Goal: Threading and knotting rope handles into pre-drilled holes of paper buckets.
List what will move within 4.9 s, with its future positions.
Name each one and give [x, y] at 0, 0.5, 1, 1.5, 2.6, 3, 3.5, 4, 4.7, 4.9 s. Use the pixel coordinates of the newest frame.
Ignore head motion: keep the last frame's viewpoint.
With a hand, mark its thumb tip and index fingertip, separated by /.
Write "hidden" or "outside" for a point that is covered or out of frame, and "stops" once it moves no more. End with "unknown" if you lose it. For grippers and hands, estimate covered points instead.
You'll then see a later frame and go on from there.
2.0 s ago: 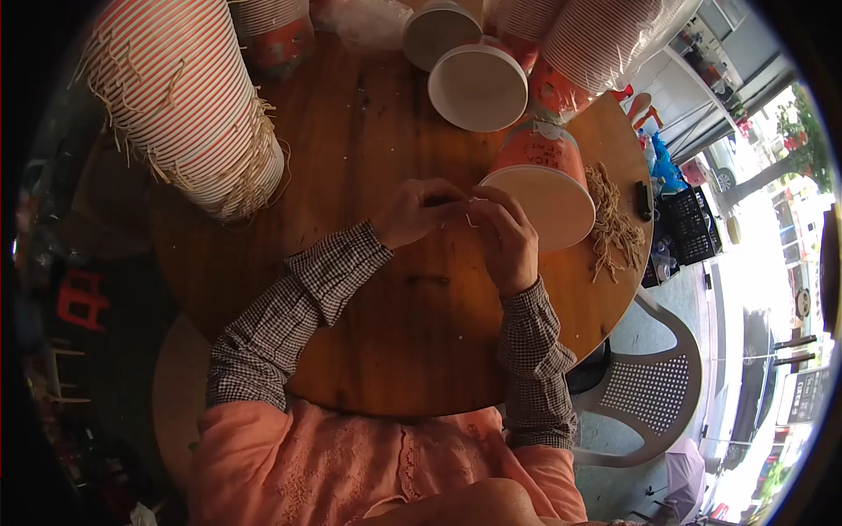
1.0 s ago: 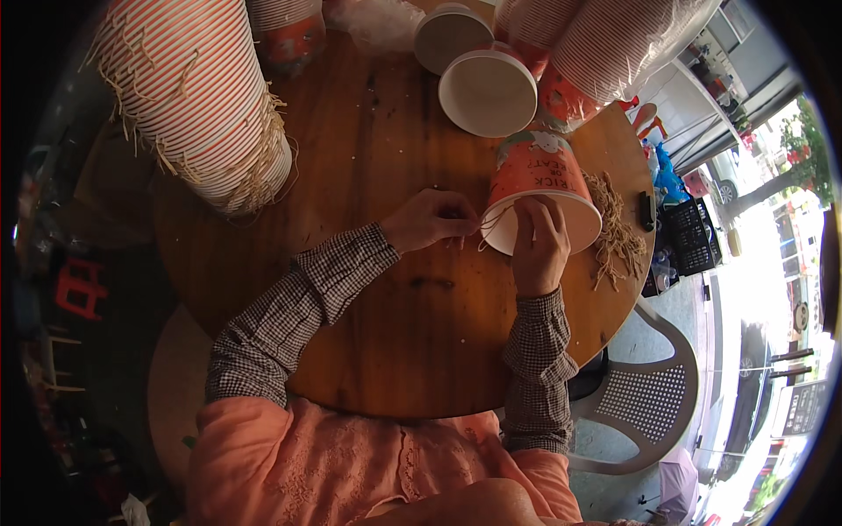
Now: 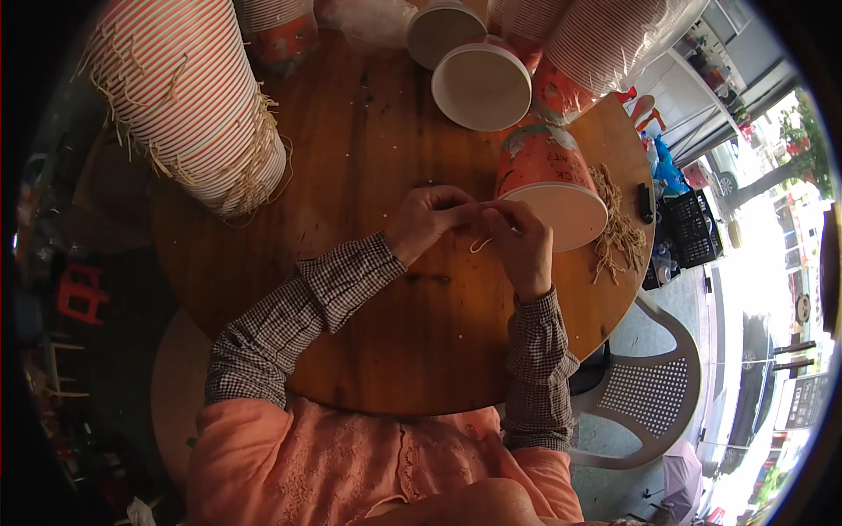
orange printed paper bucket: [550, 187] [550, 187] [548, 187] [545, 186] [537, 185] [540, 185] [542, 186] [552, 187] [451, 306] [467, 307]
tan rope piece: [480, 237] [477, 237] [471, 236] [472, 240] [462, 218] [463, 213] [467, 217] [488, 217] [499, 168] [503, 192]
left hand: [477, 211]/[479, 214] [474, 211]/[478, 206] [470, 210]/[472, 211] [467, 201]/[474, 205] [455, 195]/[458, 195] [452, 186]/[458, 185] [464, 220]/[477, 213] [486, 211]/[492, 203] [476, 199]/[479, 202] [498, 205]/[495, 201]
right hand: [485, 214]/[486, 209] [486, 215]/[488, 211] [484, 216]/[485, 213] [480, 214]/[484, 207] [469, 234]/[467, 231] [458, 234]/[468, 225] [467, 236]/[463, 235] [502, 221]/[487, 226] [580, 67]/[542, 57] [532, 105]/[509, 77]

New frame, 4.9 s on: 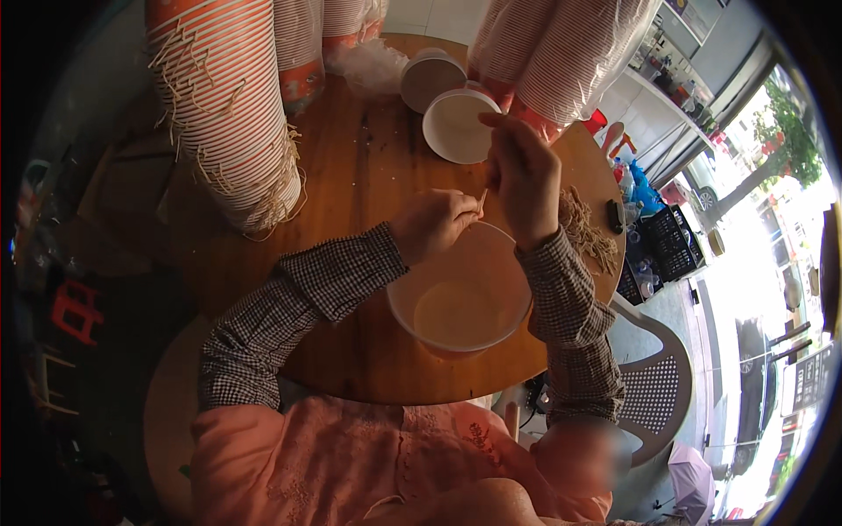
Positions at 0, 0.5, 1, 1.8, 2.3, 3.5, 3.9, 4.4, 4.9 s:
orange printed paper bucket: [460, 289] [481, 272] [486, 288] [459, 249] [459, 249] [459, 249] [459, 249] [459, 249] [450, 246]
tan rope piece: [483, 199] [510, 194] [519, 218] [559, 241] [498, 253] [506, 277] [511, 282] [508, 280] [505, 267]
left hand: [480, 213]/[478, 211] [487, 218]/[494, 208] [510, 227]/[502, 225] [499, 256]/[503, 247] [470, 359]/[472, 364] [463, 357]/[442, 361] [457, 354]/[457, 352] [459, 341]/[462, 333] [458, 294]/[473, 277]
right hand: [498, 132]/[482, 114] [536, 180]/[524, 156] [546, 175]/[538, 153] [581, 260]/[556, 227] [533, 320]/[516, 296] [466, 371]/[466, 365] [471, 364]/[470, 364] [464, 346]/[465, 346] [475, 306]/[466, 300]

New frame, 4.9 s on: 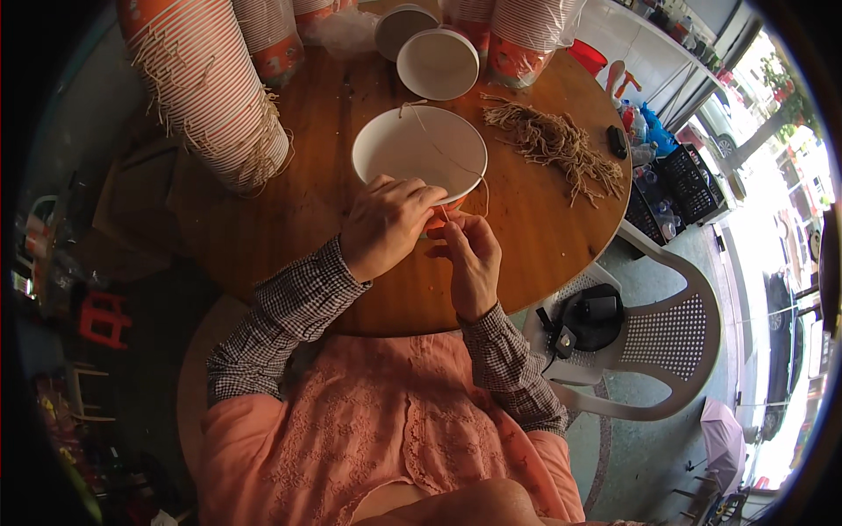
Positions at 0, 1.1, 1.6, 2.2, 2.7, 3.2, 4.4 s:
orange printed paper bucket: [421, 164] [432, 166] [427, 165] [433, 162] [439, 174] [440, 171] [464, 180]
tan rope piece: [480, 178] [437, 148] [427, 146] [445, 155] [449, 173] [445, 170] [465, 164]
left hand: [433, 209]/[444, 189] [435, 213]/[431, 202] [425, 177]/[417, 161] [444, 201]/[436, 183] [437, 197]/[437, 196] [441, 197]/[440, 198] [453, 187]/[456, 170]
right hand: [454, 222]/[446, 218] [454, 175]/[458, 168] [440, 188]/[439, 178] [447, 176]/[454, 180] [485, 160]/[481, 151] [475, 195]/[476, 185] [467, 189]/[460, 180]

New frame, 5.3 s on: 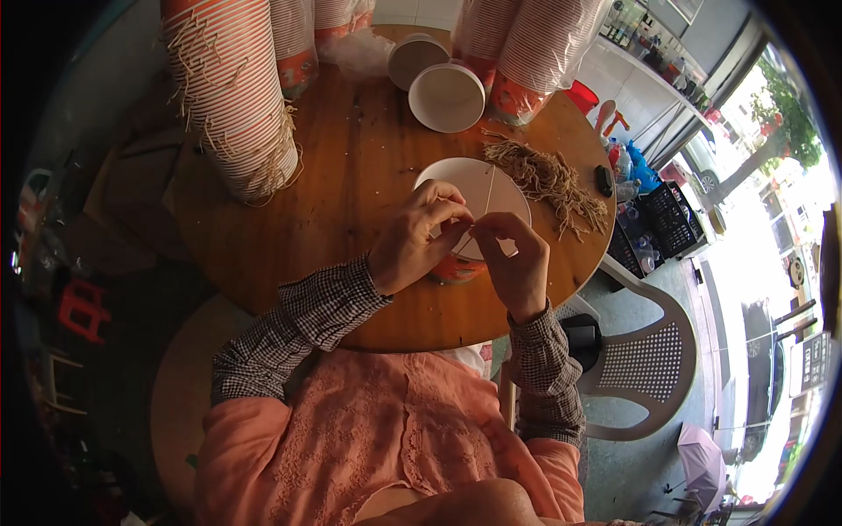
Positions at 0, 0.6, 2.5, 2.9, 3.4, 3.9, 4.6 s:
orange printed paper bucket: [471, 216] [471, 217] [468, 224] [469, 224] [467, 216] [460, 203] outside
tan rope piece: [485, 206] [479, 206] [472, 218] [501, 217] [493, 252] [497, 170] hidden
left hand: [461, 227]/[466, 215] [470, 220]/[471, 223] [477, 224]/[471, 227] [452, 266]/[444, 265] [448, 254]/[441, 249] [463, 245]/[456, 239] unknown
right hand: [482, 230]/[482, 223] [474, 232]/[477, 217] [485, 227]/[484, 216] [540, 192]/[539, 190] [516, 259]/[517, 246] [430, 330]/[424, 309] [432, 324]/[425, 313]

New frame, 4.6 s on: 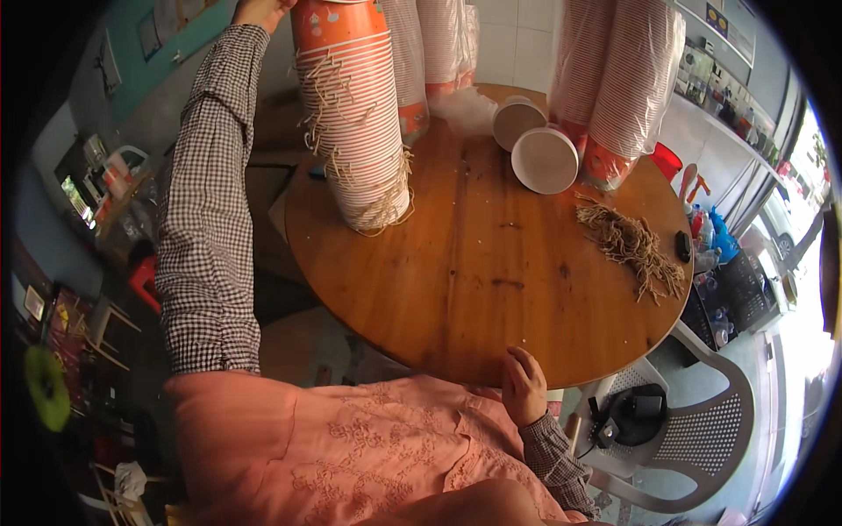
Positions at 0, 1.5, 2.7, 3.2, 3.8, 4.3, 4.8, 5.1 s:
orange printed paper bucket: [545, 159] [545, 159] [545, 164] [541, 160] [521, 172] [565, 181] stops
tan rope piece: hidden hidden hidden hidden [589, 232] [584, 251] [566, 253] [567, 253]
short stack of orange paper buckets: hidden hidden [552, 134] [546, 129] [572, 154] stops
left hand: outside [510, 189]/[514, 194] [517, 175]/[509, 176] [516, 180]/[512, 177] [482, 194]/[477, 178] [481, 230]/[477, 245] [518, 259]/[508, 285] [513, 249]/[509, 273]
right hand: [512, 368]/[508, 355] [724, 215]/[699, 263] [717, 205]/[703, 234] [596, 147]/[599, 144] [591, 237]/[594, 235] [563, 260]/[565, 261] [528, 275]/[528, 275] unknown

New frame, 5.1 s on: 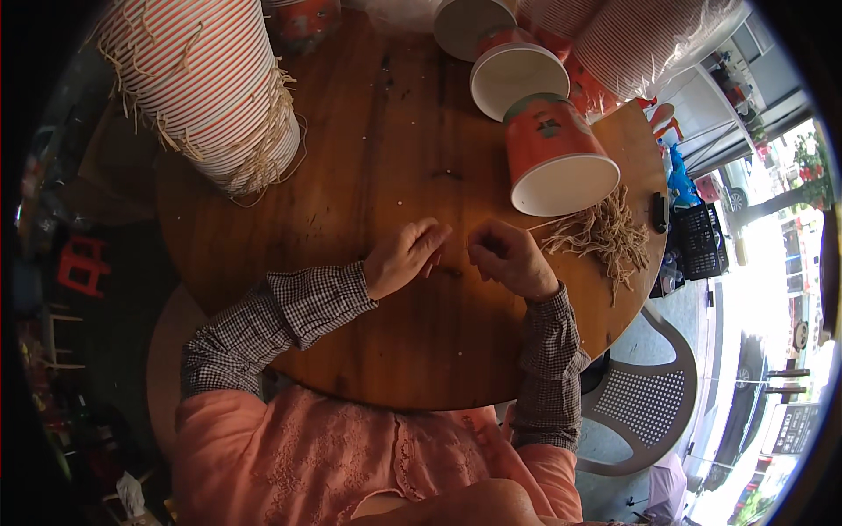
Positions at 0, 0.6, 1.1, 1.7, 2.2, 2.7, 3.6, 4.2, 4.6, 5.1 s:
orange printed paper bucket: [558, 155] [558, 155] [558, 155] [558, 155] [513, 145] [473, 118] [491, 144] [488, 142] [482, 141] [468, 136]
tan rope piece: [527, 230] [527, 228] [523, 227] [538, 225] [553, 212] [489, 189] [474, 205] [490, 221] [490, 209] [478, 202]
left hand: [448, 223]/[440, 251] [448, 235]/[442, 247] [450, 245]/[445, 239] [479, 225]/[481, 217] [491, 238]/[509, 204] [469, 178]/[462, 162] [466, 204]/[471, 195] [483, 198]/[491, 188] [490, 200]/[497, 193] [479, 186]/[479, 181]

